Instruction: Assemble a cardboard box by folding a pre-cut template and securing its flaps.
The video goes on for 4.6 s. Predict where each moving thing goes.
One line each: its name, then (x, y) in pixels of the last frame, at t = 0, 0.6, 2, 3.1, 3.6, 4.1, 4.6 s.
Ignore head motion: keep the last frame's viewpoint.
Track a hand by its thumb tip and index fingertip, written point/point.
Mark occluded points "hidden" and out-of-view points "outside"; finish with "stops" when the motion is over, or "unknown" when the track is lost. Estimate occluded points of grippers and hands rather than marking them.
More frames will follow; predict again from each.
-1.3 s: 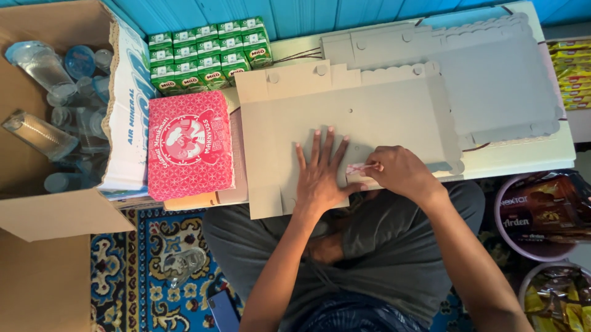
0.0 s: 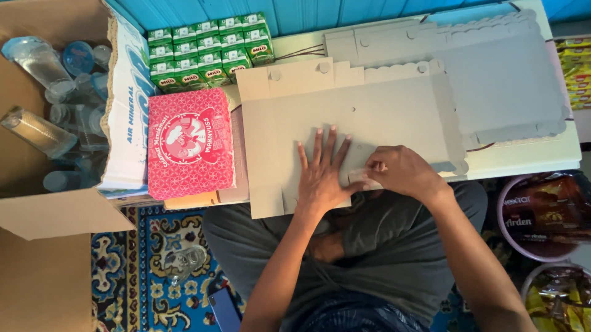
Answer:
left hand: (367, 186)/(350, 137) (371, 189)/(349, 137) (368, 188)/(349, 135) (365, 184)/(349, 137) (357, 172)/(347, 136) stops
right hand: (368, 176)/(372, 171) (373, 173)/(375, 167) (372, 171)/(372, 168) (357, 174)/(353, 163) (368, 171)/(370, 166) (367, 163)/(371, 162) (369, 165)/(371, 155)

